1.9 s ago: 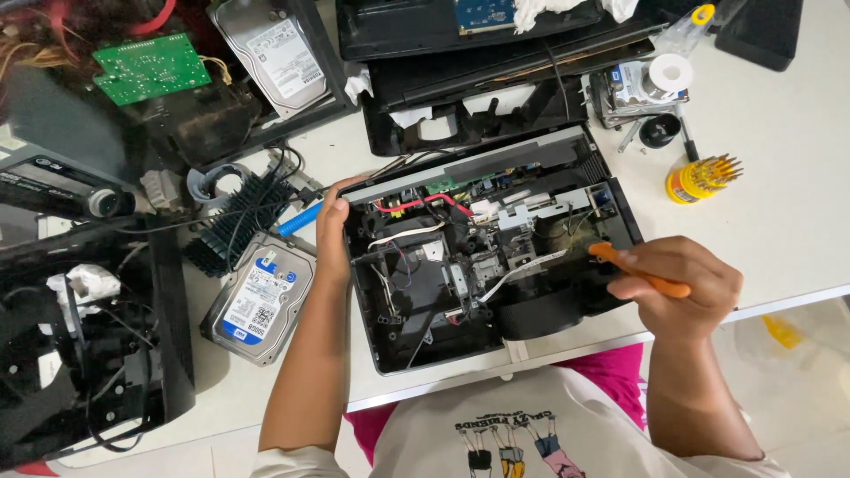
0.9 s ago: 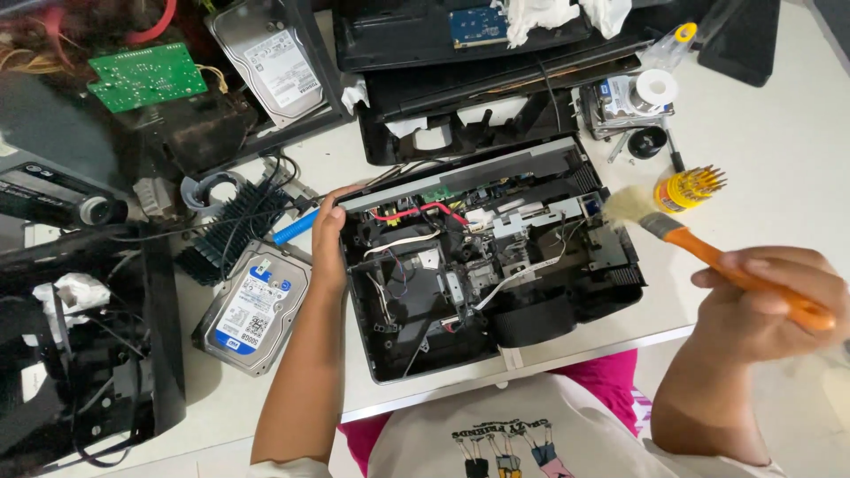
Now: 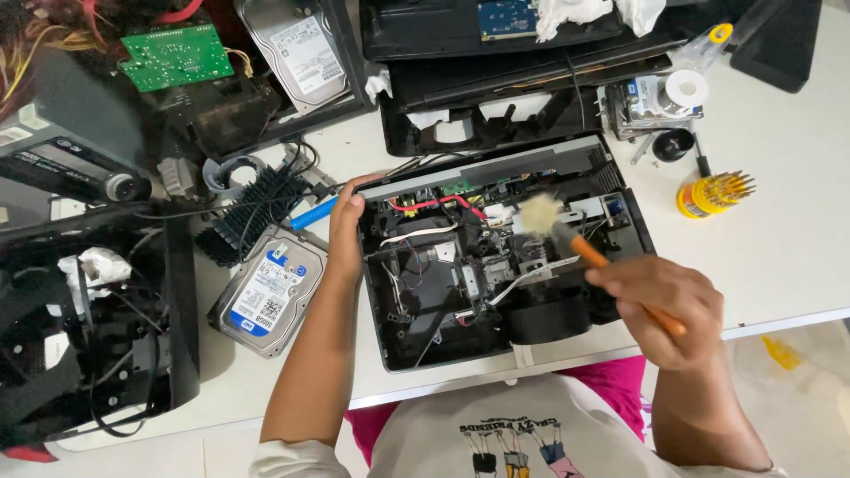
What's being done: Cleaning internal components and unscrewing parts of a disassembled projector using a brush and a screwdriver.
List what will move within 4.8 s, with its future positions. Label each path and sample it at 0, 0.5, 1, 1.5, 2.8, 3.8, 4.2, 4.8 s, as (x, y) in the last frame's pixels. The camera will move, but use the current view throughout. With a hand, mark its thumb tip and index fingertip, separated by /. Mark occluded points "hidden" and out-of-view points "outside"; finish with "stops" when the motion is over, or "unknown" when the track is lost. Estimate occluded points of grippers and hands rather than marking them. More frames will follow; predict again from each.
orange-handled paintbrush: (596, 259) (635, 249) (576, 281) (575, 304) (667, 285) (684, 231) (650, 227) (664, 250)
right hand: (633, 282)/(624, 293) (666, 309)/(665, 310) (626, 328)/(627, 297) (642, 340)/(644, 320) (741, 281)/(734, 256) (601, 255)/(582, 252) (560, 264)/(556, 249) (607, 277)/(582, 273)

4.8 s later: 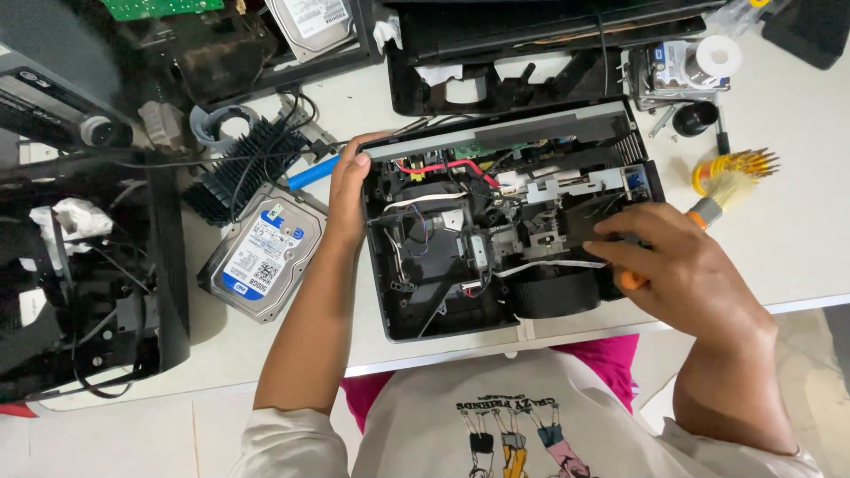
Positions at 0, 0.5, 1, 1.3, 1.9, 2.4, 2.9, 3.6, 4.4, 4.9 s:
orange-handled paintbrush: (685, 228) (616, 264) (620, 273) (651, 255) (445, 282) (445, 269) (439, 279) (395, 274) (436, 226) (478, 213)
right hand: (621, 254)/(596, 249) (678, 341)/(637, 287) (713, 303)/(651, 278) (726, 292)/(664, 258) (427, 369)/(454, 346) (420, 364)/(448, 345) (431, 356)/(463, 326) (399, 343)/(423, 326) (457, 353)/(440, 291) (511, 275)/(498, 231)

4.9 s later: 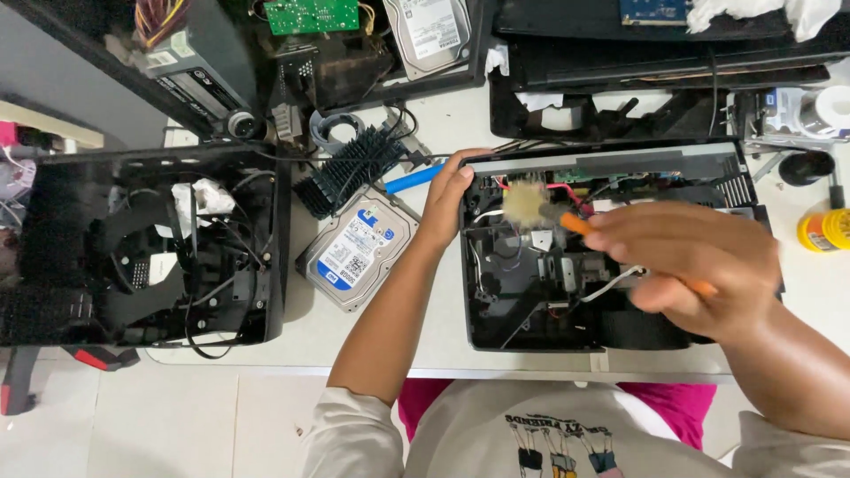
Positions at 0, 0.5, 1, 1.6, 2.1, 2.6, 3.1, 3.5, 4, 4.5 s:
orange-handled paintbrush: (595, 235) (612, 190) (594, 222) (627, 210) (572, 220) (538, 288) (530, 289) (620, 356) (599, 344) (707, 332)
right hand: (627, 297)/(611, 254) (612, 272)/(609, 223) (604, 255)/(599, 226) (722, 252)/(685, 217) (588, 264)/(579, 230) (525, 306)/(531, 296) (514, 293)/(526, 286) (603, 399)/(602, 366) (610, 375)/(600, 343) (762, 342)/(758, 321)

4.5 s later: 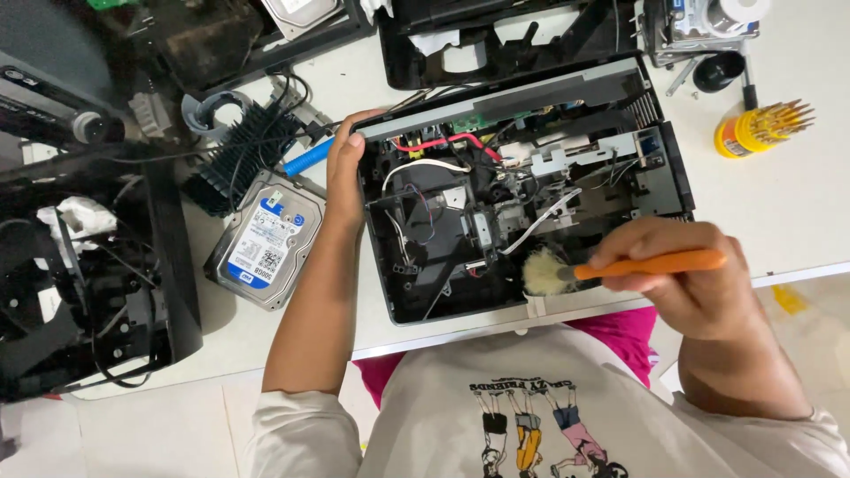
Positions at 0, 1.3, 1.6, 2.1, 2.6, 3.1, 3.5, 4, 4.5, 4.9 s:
orange-handled paintbrush: (614, 268) (649, 252) (616, 253) (638, 255) (684, 249) (674, 256) (714, 241) (730, 238) (683, 256) (684, 253)
right hand: (664, 271)/(659, 249) (588, 287)/(562, 283) (550, 310)/(544, 286) (573, 291)/(560, 282) (601, 292)/(596, 256) (598, 294)/(586, 258) (640, 273)/(629, 253) (620, 274)/(621, 259) (597, 294)/(585, 273) (592, 295)/(589, 263)

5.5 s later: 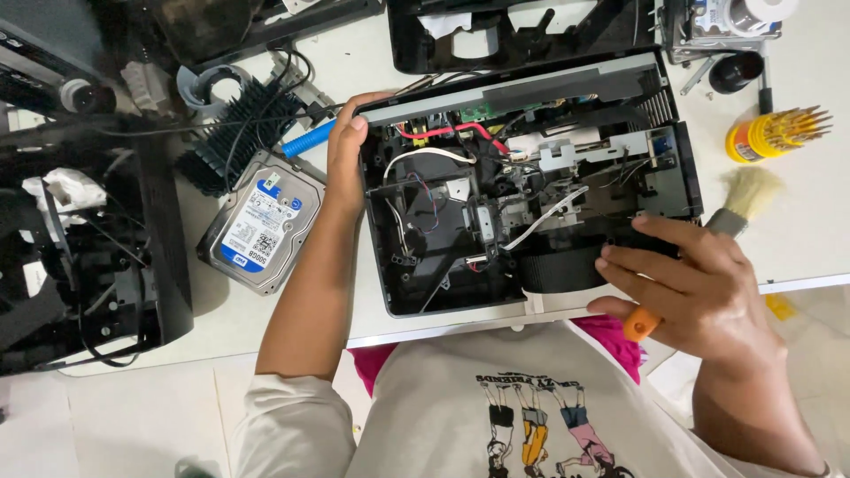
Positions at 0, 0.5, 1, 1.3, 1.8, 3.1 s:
orange-handled paintbrush: (701, 252) (711, 252) (735, 256) (694, 260) (676, 252) (732, 231)
right hand: (589, 295)/(605, 267) (582, 292)/(608, 264) (601, 291)/(619, 263) (584, 298)/(610, 270) (588, 291)/(583, 276) (607, 282)/(621, 249)

